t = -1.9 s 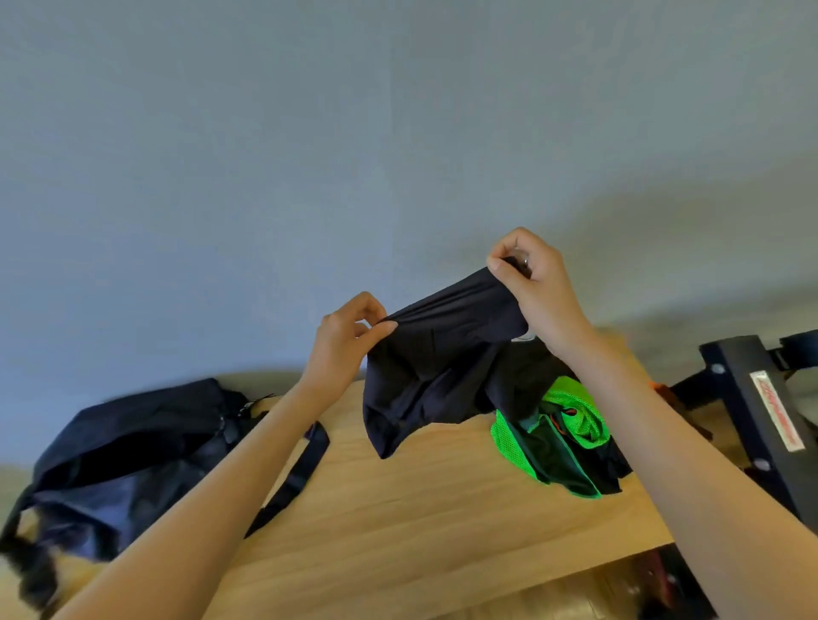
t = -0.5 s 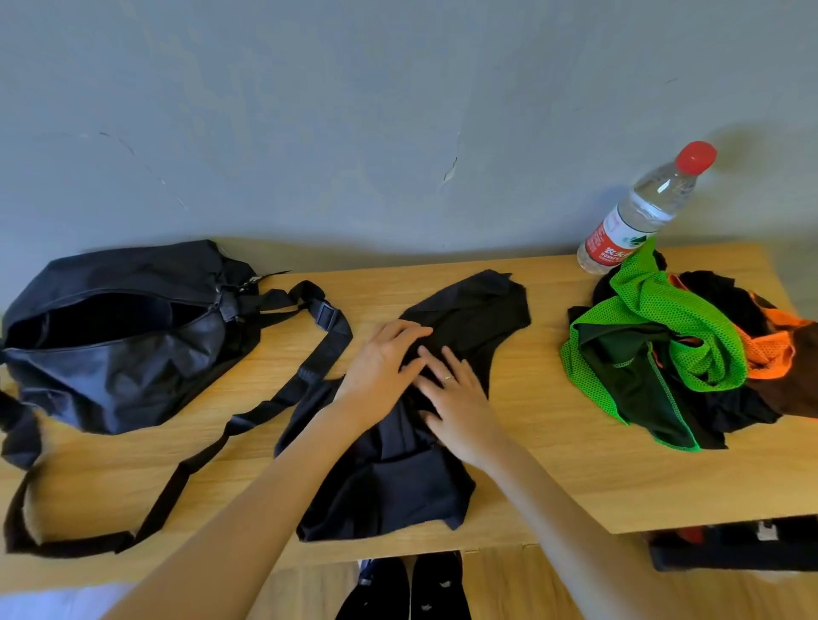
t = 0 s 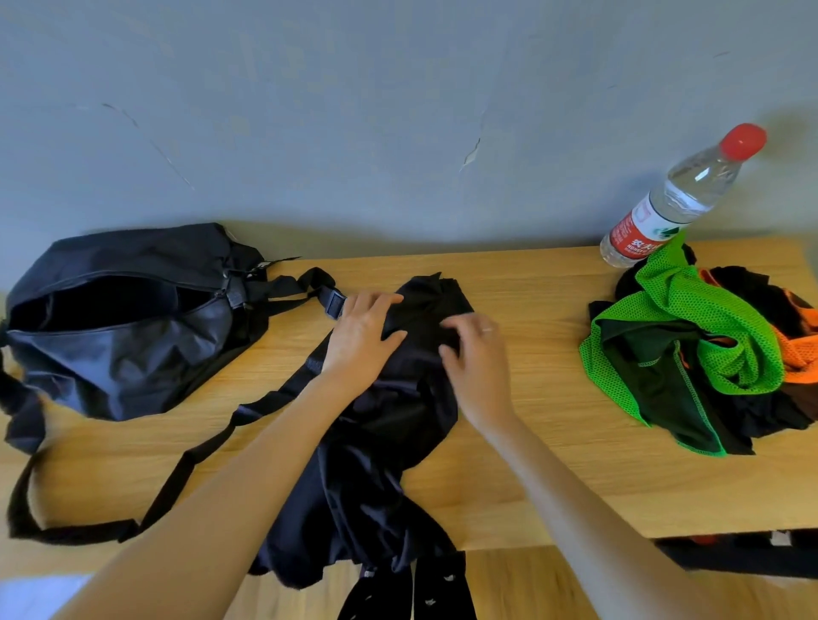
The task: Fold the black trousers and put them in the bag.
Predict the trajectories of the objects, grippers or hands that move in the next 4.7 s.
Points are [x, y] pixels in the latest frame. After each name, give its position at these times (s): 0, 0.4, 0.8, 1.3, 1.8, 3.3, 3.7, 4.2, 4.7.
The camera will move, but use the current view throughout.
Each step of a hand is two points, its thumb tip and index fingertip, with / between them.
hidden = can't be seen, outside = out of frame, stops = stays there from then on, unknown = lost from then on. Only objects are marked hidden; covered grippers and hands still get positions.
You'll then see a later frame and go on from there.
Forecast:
black trousers: [377, 428] [380, 419] [376, 412] [401, 415] [406, 416] [431, 413] [431, 412] stops
left hand: [401, 329]/[397, 292] [407, 299]/[403, 294] [385, 287]/[373, 262] [372, 307]/[371, 280] [403, 351]/[389, 344] [415, 358]/[408, 360] [353, 322]/[362, 317] [359, 335]/[348, 309] [351, 308]/[345, 305]
right hand: [441, 343]/[442, 320] [454, 302]/[465, 300] [502, 279]/[500, 282] [561, 287]/[560, 287] [508, 340]/[547, 336] [491, 347]/[501, 351] [537, 332]/[539, 346] [539, 318]/[546, 299] [549, 309]/[566, 325]

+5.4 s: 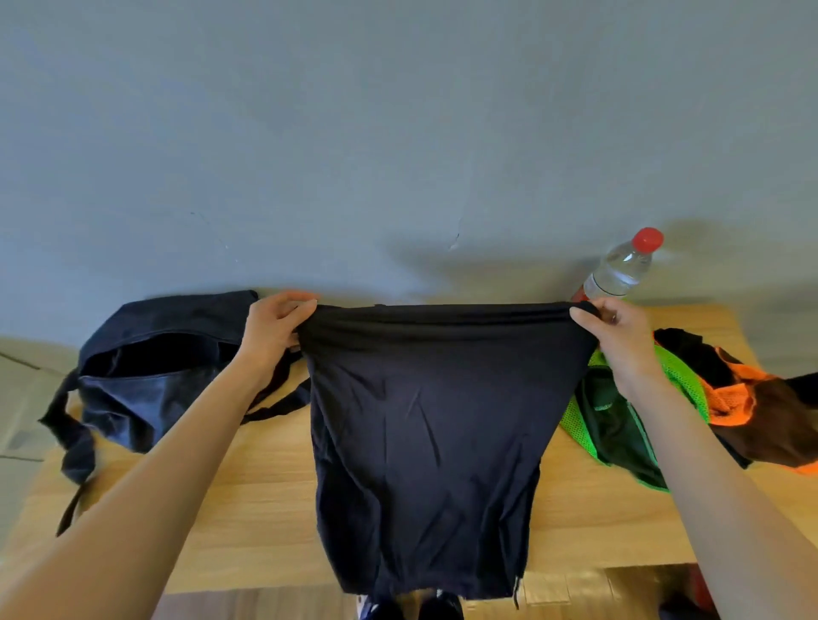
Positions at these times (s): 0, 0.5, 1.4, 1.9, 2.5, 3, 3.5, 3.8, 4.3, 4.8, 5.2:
black trousers: [432, 435] [452, 378] [442, 347] [429, 286] [448, 224] [467, 265] [460, 258] [472, 268] [457, 433] [445, 566] [447, 528]
left hand: [311, 302]/[318, 297] [299, 297]/[308, 263] [228, 229]/[248, 219] [176, 143]/[188, 124] [154, 103]/[164, 87] [190, 144]/[210, 125] [198, 158]/[199, 142] [193, 201]/[192, 187] [202, 427]/[202, 421] [224, 569]/[233, 557] [268, 512]/[273, 499]
right hand: [570, 310]/[577, 318] [624, 265]/[619, 249] [634, 247]/[635, 228] [681, 197]/[660, 159] [723, 120]/[740, 93] [737, 131]/[757, 132] [738, 133]/[755, 116] [739, 165]/[745, 147] [684, 364]/[690, 356] [671, 518]/[666, 510] [612, 470]/[609, 466]

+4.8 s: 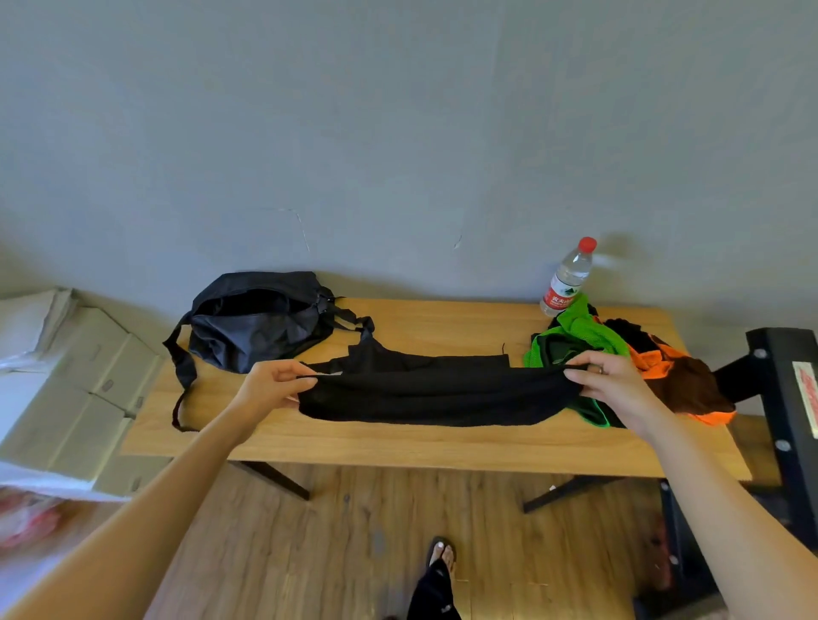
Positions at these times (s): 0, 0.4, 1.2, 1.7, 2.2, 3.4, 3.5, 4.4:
black trousers: [435, 391] [438, 398] [431, 393] [434, 395] [460, 366] [446, 359] [445, 361] [443, 377]
left hand: [313, 383]/[318, 378] [329, 380]/[331, 374] [353, 346]/[351, 341] [412, 403]/[410, 363] [445, 371]/[442, 335] [427, 360]/[432, 329] [431, 368]/[431, 338] [413, 378]/[430, 354]
right hand: [564, 374]/[561, 370] [544, 373]/[543, 370] [508, 351]/[507, 348] [464, 399]/[457, 361] [489, 374]/[486, 339] [468, 363]/[465, 340] [466, 363]/[456, 339] [467, 404]/[465, 378]

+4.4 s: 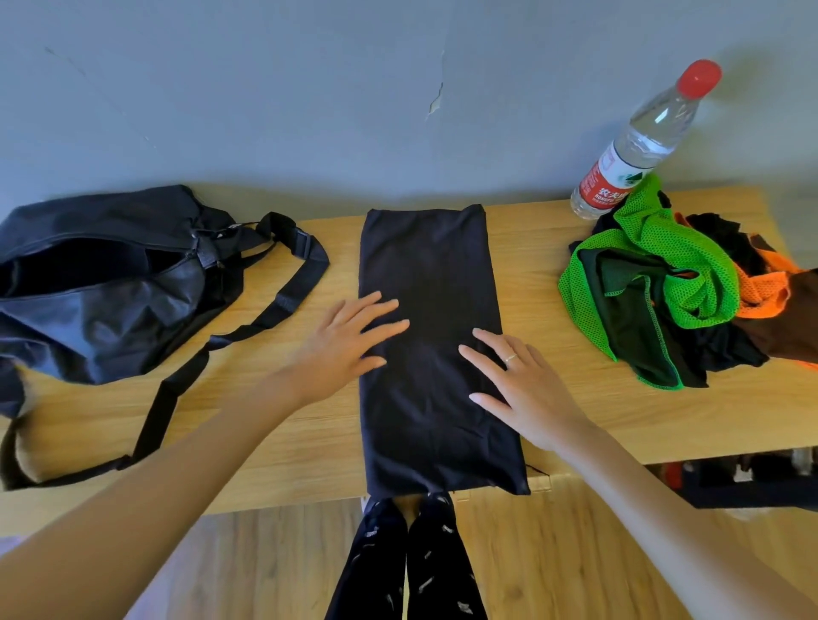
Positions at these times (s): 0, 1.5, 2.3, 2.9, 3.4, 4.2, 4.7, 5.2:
black trousers: [432, 352] [445, 337] [439, 288] [438, 281] [438, 289] [443, 296] [441, 303] [441, 305]
left hand: [384, 358]/[407, 316] [394, 411]/[401, 409] [386, 242]/[387, 237] [373, 224]/[365, 210] [392, 240]/[387, 219] [381, 287]/[382, 280] [345, 304]/[376, 311] [406, 332]/[409, 313]
right hand: [474, 393]/[467, 348] [507, 415]/[499, 414] [478, 246]/[476, 236] [486, 232]/[499, 206] [470, 238]/[477, 211] [499, 287]/[497, 277] [495, 326]/[492, 318] [466, 327]/[467, 313]

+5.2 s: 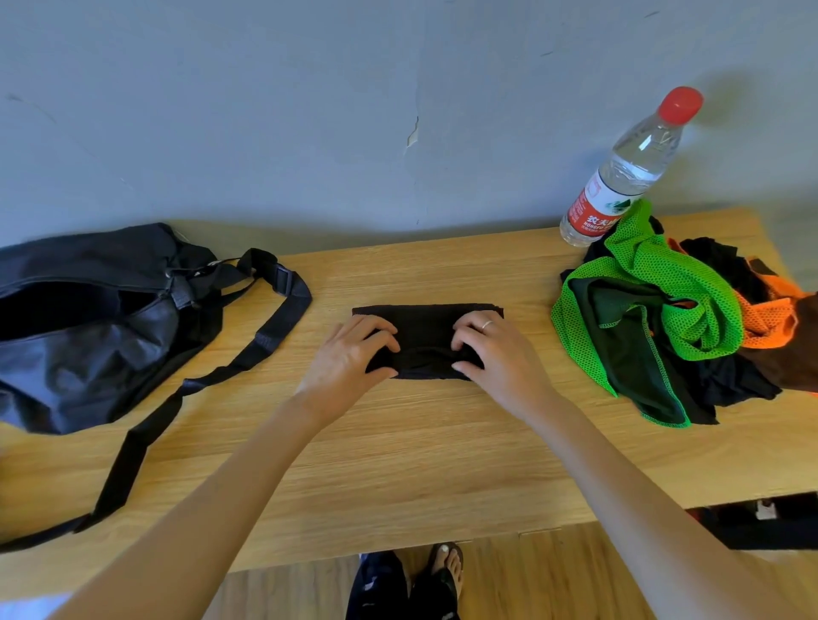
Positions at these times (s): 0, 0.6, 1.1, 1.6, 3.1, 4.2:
black trousers: [427, 341] [429, 343] [430, 362] [430, 369] [199, 310] [41, 308]
left hand: [391, 370]/[394, 350] [376, 331]/[371, 316] [379, 365]/[384, 345] [379, 381]/[389, 345] [146, 346]/[130, 286] outside
right hand: [454, 364]/[455, 350] [478, 331]/[481, 323] [472, 365]/[465, 345] [474, 383]/[469, 349] [274, 319]/[234, 267] [94, 310]/[77, 266]

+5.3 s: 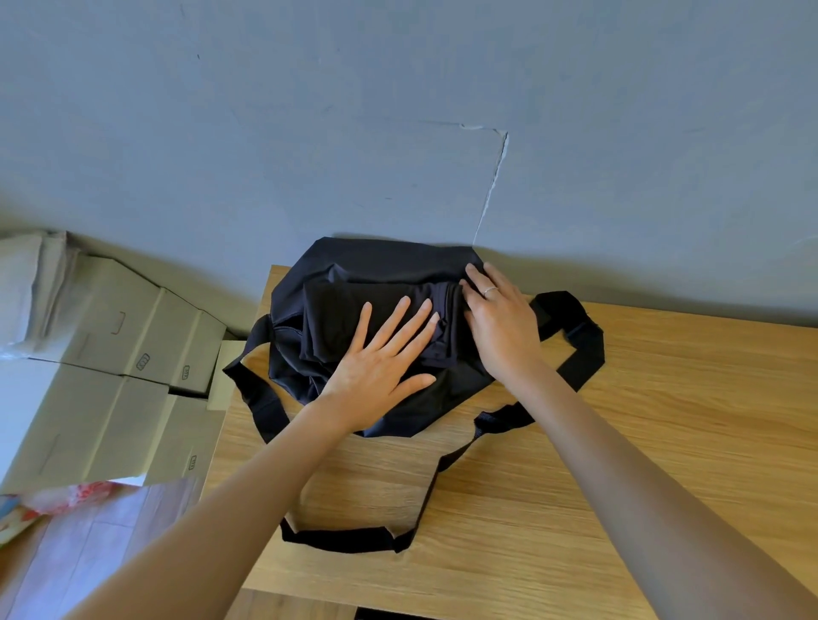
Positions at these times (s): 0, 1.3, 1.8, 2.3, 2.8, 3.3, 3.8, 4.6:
black trousers: [380, 320] [369, 325] [364, 324] [364, 330] [360, 344] [357, 329] [350, 322] [397, 321]
left hand: [432, 369]/[428, 319] [428, 378]/[434, 327] [417, 372]/[417, 325] [365, 360]/[354, 327] [358, 349]/[353, 323] [295, 351]/[291, 324] [289, 359]/[284, 352] [380, 353]/[385, 334]
right hand: [473, 315]/[468, 284] [461, 295]/[439, 247] [456, 290]/[435, 244] [408, 289]/[387, 251] [377, 294]/[342, 270] [360, 373]/[338, 333] [354, 368]/[328, 328] [422, 385]/[420, 356]

